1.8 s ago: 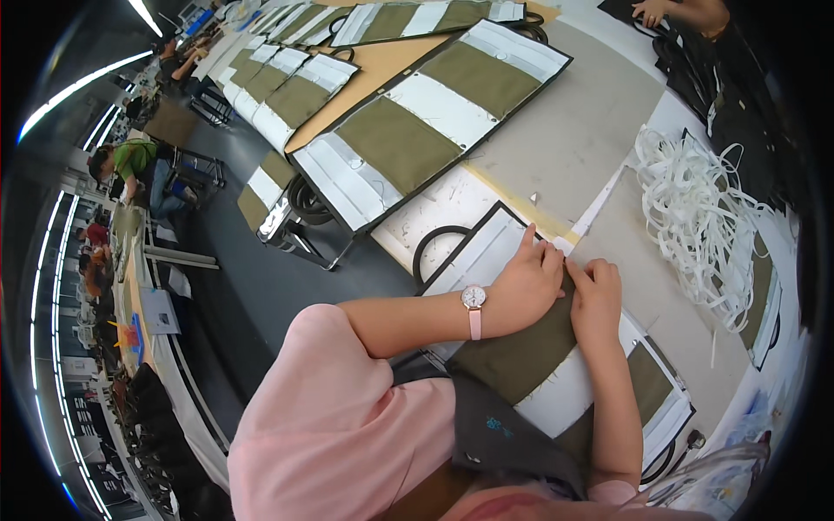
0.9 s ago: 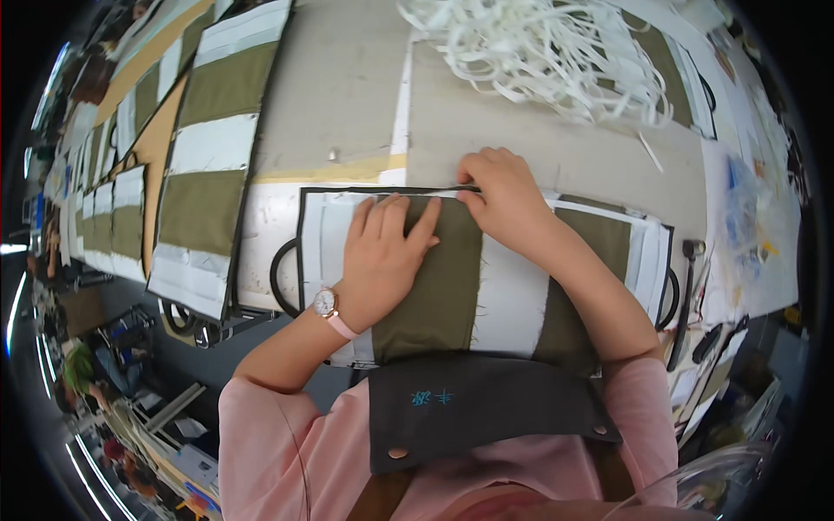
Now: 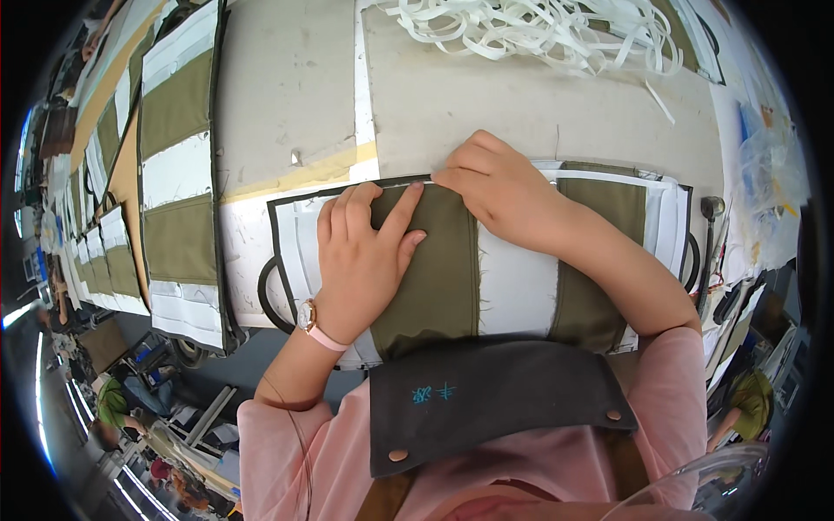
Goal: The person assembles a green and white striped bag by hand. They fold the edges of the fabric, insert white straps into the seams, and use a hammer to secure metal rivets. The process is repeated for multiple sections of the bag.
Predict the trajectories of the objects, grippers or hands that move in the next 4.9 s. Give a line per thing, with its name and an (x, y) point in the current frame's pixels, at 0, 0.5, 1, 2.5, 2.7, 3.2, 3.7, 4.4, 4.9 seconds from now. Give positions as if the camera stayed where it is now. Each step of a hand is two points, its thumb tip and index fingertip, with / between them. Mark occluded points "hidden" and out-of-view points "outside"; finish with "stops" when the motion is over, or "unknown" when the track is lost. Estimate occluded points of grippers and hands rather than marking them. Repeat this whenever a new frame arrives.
green and white striped bag panel: (502, 267) (503, 272) (503, 270) (511, 261) (511, 260) (516, 257) (514, 255) (520, 253) (523, 255)
white strap: (541, 165) (557, 176) (569, 176) (608, 181) (612, 179) (631, 183) (638, 184) (655, 186) (578, 176)
left hand: (414, 232)/(417, 186) (387, 232)/(385, 186) (454, 234)/(452, 181) (449, 205)/(470, 178) (457, 198)/(468, 164) (490, 228)/(503, 188) (475, 218)/(488, 176) (493, 208)/(518, 185) (521, 212)/(549, 183)
right hand: (462, 204)/(447, 185) (454, 205)/(451, 195) (464, 174)/(465, 173) (510, 199)/(498, 190) (511, 196)/(490, 180) (541, 183)/(532, 176) (549, 197)/(527, 179) (562, 191)/(561, 181) (580, 191)/(579, 173)

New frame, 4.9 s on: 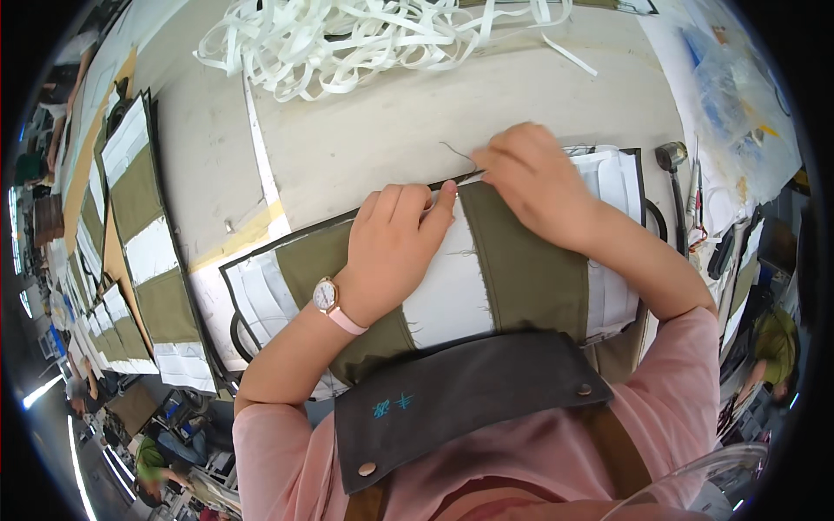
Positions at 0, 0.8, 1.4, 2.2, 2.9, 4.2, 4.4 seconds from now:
white strap: (467, 177) (479, 171) (463, 177) (484, 172) (467, 178) hidden hidden
left hand: (440, 222)/(457, 187) (466, 233)/(480, 184) (463, 233)/(481, 188) (463, 236)/(475, 186) (453, 219)/(461, 175) (490, 224)/(480, 172) (489, 225)/(479, 173)
right hand: (497, 185)/(486, 168) (514, 182)/(513, 167) (509, 186)/(505, 169) (528, 178)/(532, 173) (499, 180)/(492, 173) (529, 193)/(523, 185) (525, 188)/(511, 175)

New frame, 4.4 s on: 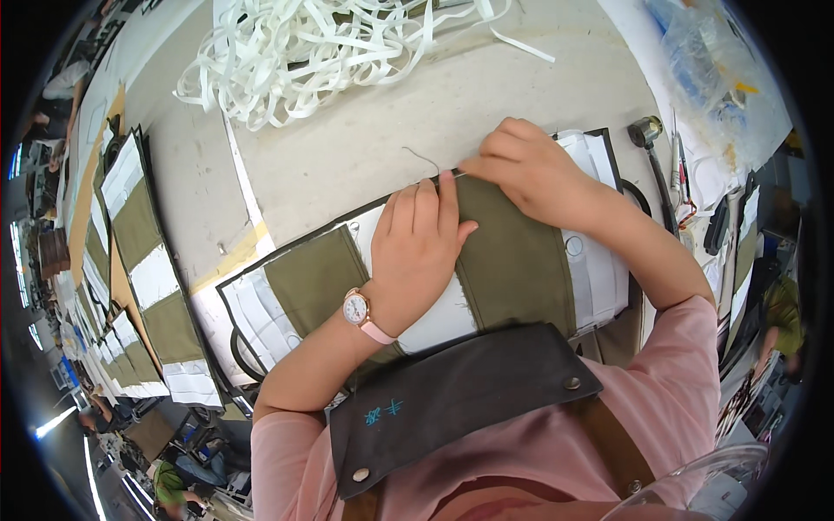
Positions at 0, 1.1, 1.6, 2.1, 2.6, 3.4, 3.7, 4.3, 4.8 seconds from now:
left hand: (464, 225)/(446, 176) (474, 220)/(476, 171) (505, 211)/(524, 165) (509, 205)/(524, 158) (494, 203)/(502, 162) (517, 211)/(534, 158) (519, 211)/(533, 155) (518, 212)/(527, 157) (543, 255)/(549, 185)
right hand: (495, 185)/(480, 174) (534, 182)/(507, 160) (546, 149)/(537, 135) (535, 142)/(535, 138) (549, 169)/(538, 161) (551, 140)/(542, 133) (550, 135)/(546, 132) (554, 144)/(552, 135) (544, 153)/(535, 145)

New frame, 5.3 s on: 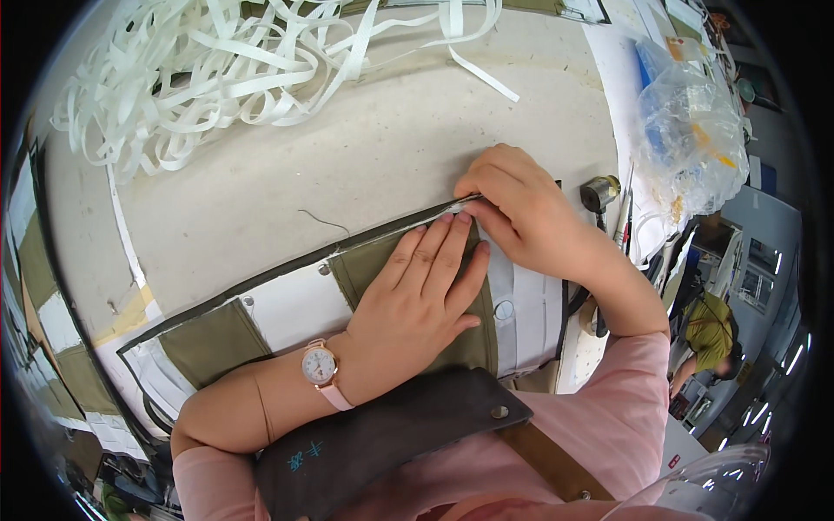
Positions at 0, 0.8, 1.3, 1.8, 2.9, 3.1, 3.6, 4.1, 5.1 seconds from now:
green and white striped bag panel: (326, 332) (325, 331) (329, 326) (331, 325) (345, 326) (332, 338) (341, 335) (337, 344) (334, 340)
black-handled hammer: (601, 219) (601, 219) (601, 219) (601, 219) (609, 199) (596, 212) (557, 209) (545, 190) (427, 239)
left hand: (462, 325)/(484, 248) (431, 273)/(444, 219) (440, 268)/(473, 216) (437, 249)/(470, 207) (424, 265)/(455, 221) (355, 297)/(383, 244) (340, 301)/(356, 252) (344, 299)/(355, 255) (352, 321)/(358, 294)
right hand: (477, 203)/(472, 199) (515, 216)/(501, 196) (511, 212)/(507, 203) (515, 227)/(506, 203) (577, 220)/(587, 202) (588, 220)/(597, 220) (552, 212)/(560, 209) (539, 200)/(562, 206) (416, 242)/(457, 232)

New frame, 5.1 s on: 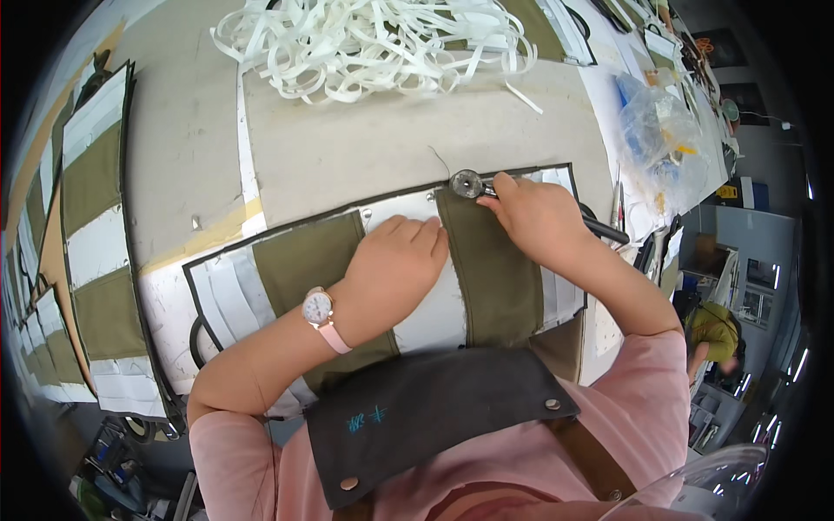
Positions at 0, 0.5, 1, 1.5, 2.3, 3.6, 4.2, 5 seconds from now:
green and white striped bag panel: (414, 276) (417, 283) (413, 274) (417, 270) (408, 285) (375, 343) hidden (369, 291)
black-handled hammer: (493, 191) (475, 194) (491, 162) (633, 75) (386, 196) (560, 155) (591, 205) (611, 219)
left hand: (431, 260)/(441, 233) (372, 280)/(381, 242) (309, 277)/(312, 244) (325, 273)/(324, 238) (268, 312)/(262, 272) (175, 380)/(147, 341) unknown
right hand: (481, 200)/(507, 196) (463, 197)/(492, 198) (479, 175)/(506, 183) (628, 89)/(637, 110) (383, 202)/(418, 209) (561, 162)/(562, 161) (574, 160)/(583, 143) (560, 183)/(552, 167)

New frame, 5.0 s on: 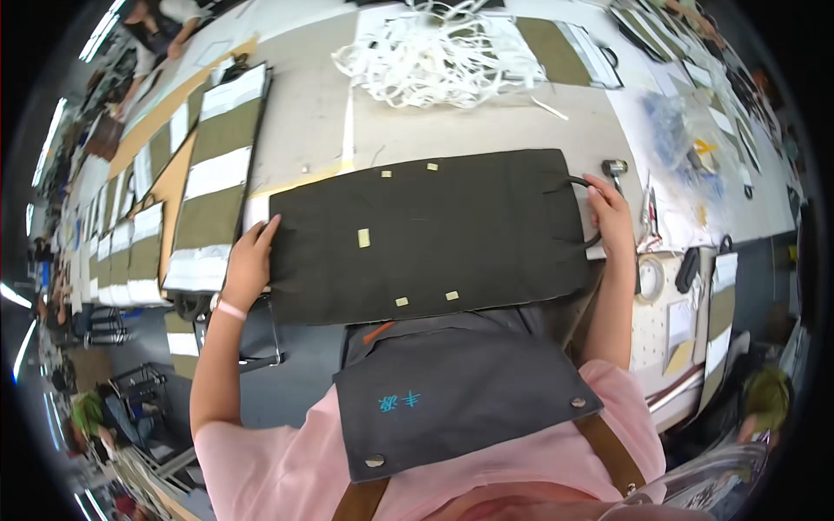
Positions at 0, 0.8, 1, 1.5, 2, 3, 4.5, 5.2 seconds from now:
green and white striped bag panel: (420, 237) (443, 221) (441, 229) (445, 228) (437, 151) (437, 222) stops
white strap: hidden hidden hidden hidden hidden hidden (442, 187) (409, 200)
left hand: (272, 242)/(281, 210) (361, 204)/(359, 165) (369, 201)/(362, 162) (283, 210)/(284, 195) (203, 191)/(198, 174) (396, 103)/(410, 92) (422, 172)/(431, 173) (290, 187)/(303, 189)
right hand: (595, 188)/(590, 176) (524, 182)/(535, 149) (485, 189)/(503, 149) (606, 206)/(604, 185) (657, 172)/(653, 161) (429, 66)/(415, 61) (457, 182)/(453, 192) (506, 200)/(509, 206)

